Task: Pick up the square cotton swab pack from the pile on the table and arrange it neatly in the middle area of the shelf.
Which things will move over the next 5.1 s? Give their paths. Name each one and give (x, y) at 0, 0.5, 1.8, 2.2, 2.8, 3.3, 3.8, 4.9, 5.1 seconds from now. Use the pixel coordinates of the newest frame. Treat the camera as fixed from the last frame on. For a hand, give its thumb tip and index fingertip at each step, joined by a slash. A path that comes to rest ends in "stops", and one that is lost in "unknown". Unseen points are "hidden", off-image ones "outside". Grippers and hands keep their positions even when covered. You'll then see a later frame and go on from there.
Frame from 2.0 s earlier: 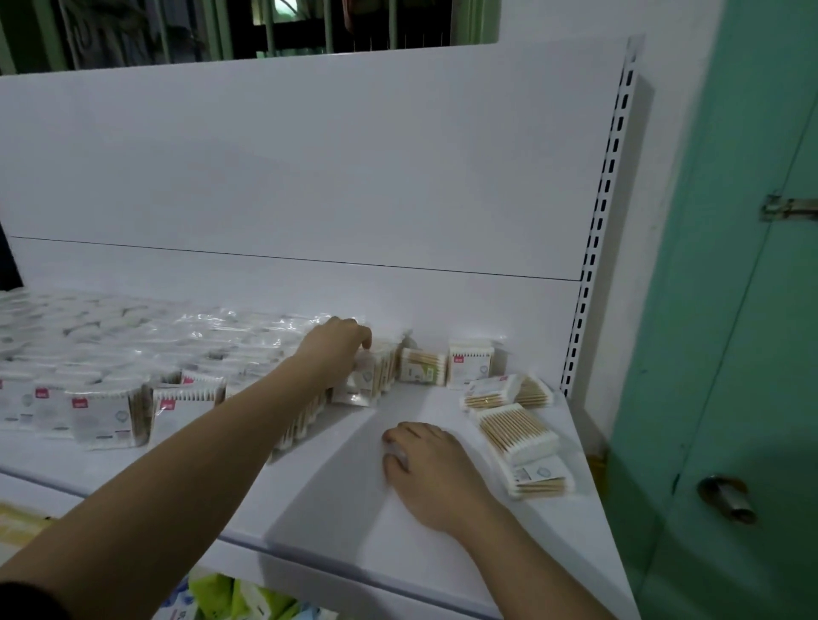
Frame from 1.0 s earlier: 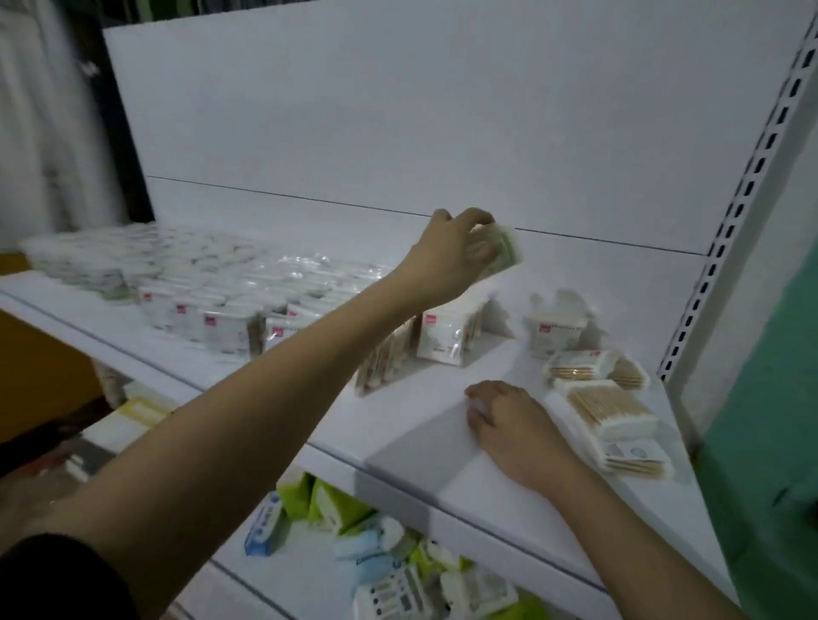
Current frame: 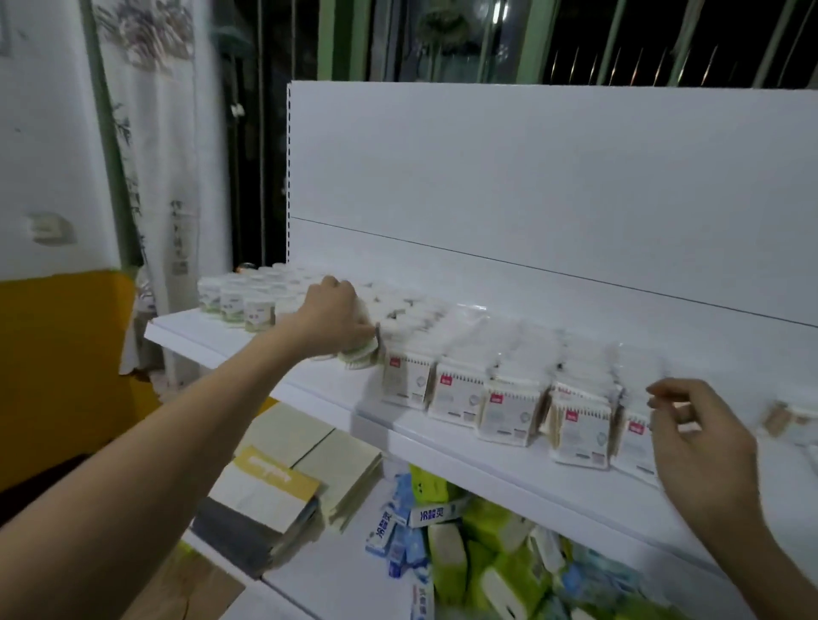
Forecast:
square cotton swab pack: (792, 423) (792, 423) (792, 423) (792, 423) outside (726, 426) (720, 436) (815, 455) outside
left hand: (366, 323)/(349, 305) (369, 356)/(376, 335) outside (801, 414)/outside (816, 398)/(817, 379) (728, 413)/(724, 392) (720, 402)/(725, 380) outside outside
right hand: (662, 405)/(644, 393) (662, 422)/(646, 408) outside outside outside outside outside outside outside

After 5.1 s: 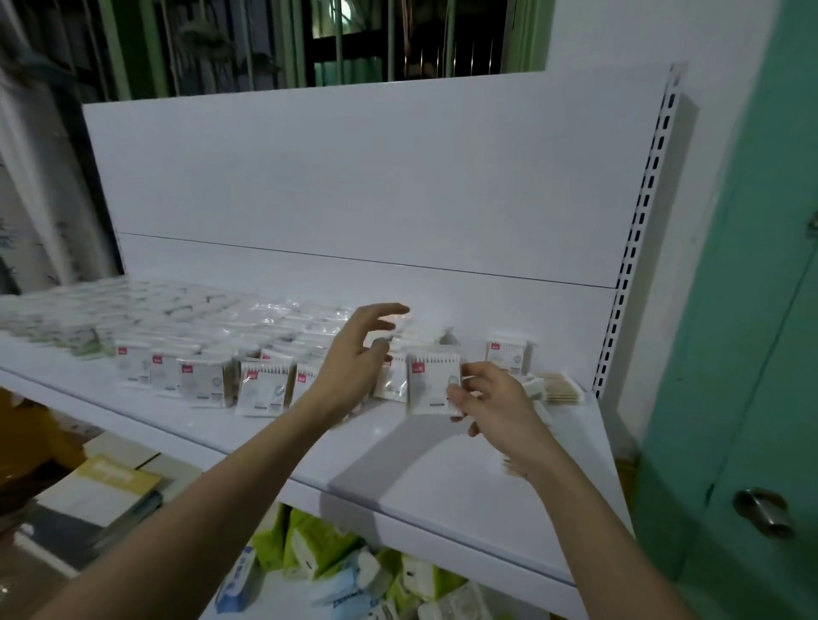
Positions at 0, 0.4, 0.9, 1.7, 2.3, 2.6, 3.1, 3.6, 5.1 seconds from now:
square cotton swab pack: (435, 384) (397, 419) (391, 383) (394, 395) (394, 395) hidden hidden hidden hidden
square cotton swab pack: (514, 464) (514, 464) (514, 464) (531, 460) (495, 453) (399, 386) (368, 374) (373, 369) hidden
square cotton swab pack: hidden (524, 415) (524, 415) (524, 415) (524, 415) (524, 415) (524, 415) (524, 415) (398, 381)
left hand: (390, 340)/(411, 313) (407, 386)/(410, 380) (395, 365)/(406, 353) (530, 476)/(519, 439) (507, 468)/(484, 425) (417, 392)/(399, 339) (386, 384)/(391, 362) (411, 387)/(400, 358) (409, 405)/(379, 336)
right hand: (449, 384)/(452, 371) (432, 426)/(424, 424) (458, 396)/(447, 390) (573, 449)/(566, 442) (566, 447)/(569, 433) (565, 449)/(566, 437) (570, 449)/(569, 441) (568, 451)/(567, 446) (573, 434)/(570, 443)

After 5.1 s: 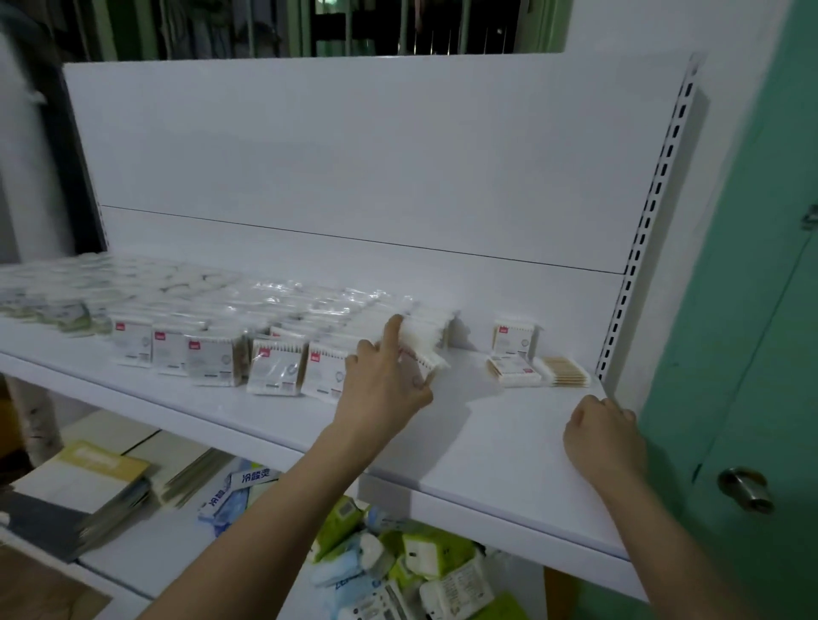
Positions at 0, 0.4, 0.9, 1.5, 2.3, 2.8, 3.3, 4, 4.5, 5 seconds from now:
square cotton swab pack: (419, 359) (404, 360) (376, 371) (376, 371) (376, 371) (376, 371) (376, 371) hidden hidden hidden
square cotton swab pack: (515, 371) (515, 371) (515, 371) (529, 350) (416, 390) (407, 388) (396, 380) (375, 389) stops
square cotton swab pack: (514, 339) (514, 339) (514, 339) (514, 339) (514, 339) (514, 339) (514, 339) (514, 339) (521, 339) (480, 339)
left hand: (431, 382)/(401, 314) (400, 371)/(392, 331) (527, 377)/(519, 351) (547, 356)/(526, 328) (397, 357)/(374, 359) (423, 397)/(408, 347) (412, 391)/(390, 347) (512, 362)/(510, 337) (504, 327)/(518, 315) (481, 312)/(493, 300)
right hand: (587, 412)/(583, 421) (583, 414)/(581, 424) (555, 397)/(562, 378) (551, 389)/(564, 377) (552, 398)/(562, 391) (553, 398)/(562, 391) (553, 397)/(561, 389) (533, 390)/(538, 380) stops

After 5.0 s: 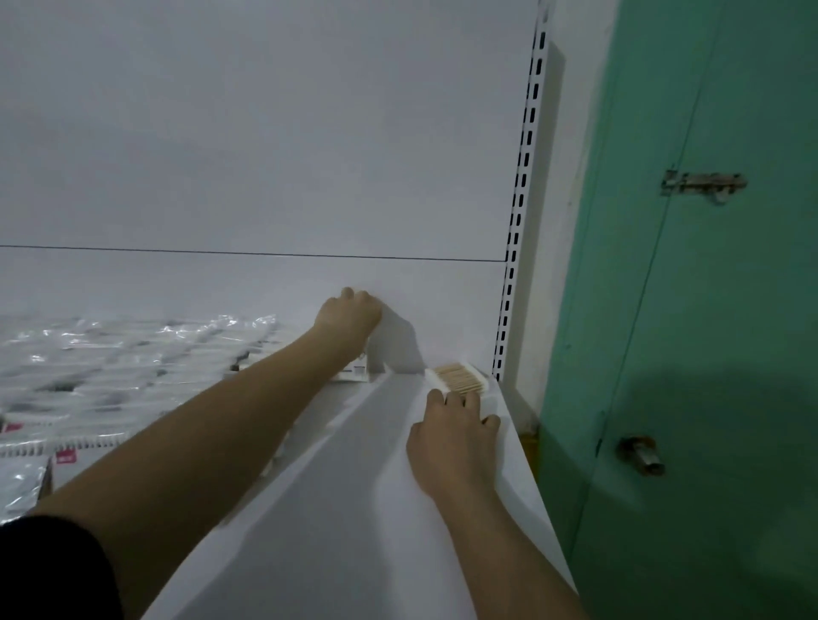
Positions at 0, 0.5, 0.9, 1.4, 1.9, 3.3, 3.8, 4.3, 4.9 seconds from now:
square cotton swab pack: (458, 380) (466, 373) (349, 369) (352, 364) (340, 355) stops
left hand: (353, 326)/(368, 309) (454, 379)/(452, 367) (349, 357)/(362, 339) (360, 344)/(357, 314) outside outside outside outside outside
right hand: (424, 414)/(431, 396) (423, 412)/(428, 396) (424, 412)/(427, 407) (397, 402)/(401, 409) (108, 423)/(128, 440) outside outside outside outside

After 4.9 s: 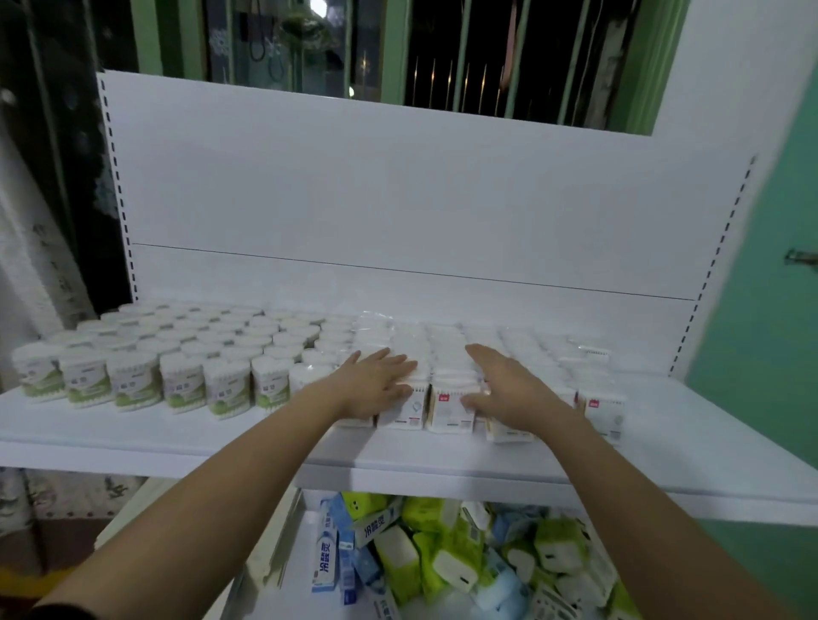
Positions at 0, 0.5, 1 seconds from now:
left hand: (410, 383)/(415, 356) (516, 420)/(521, 371) (531, 420)/(542, 376)
right hand: (464, 393)/(468, 340) (579, 420)/(577, 412) (604, 403)/(600, 378)

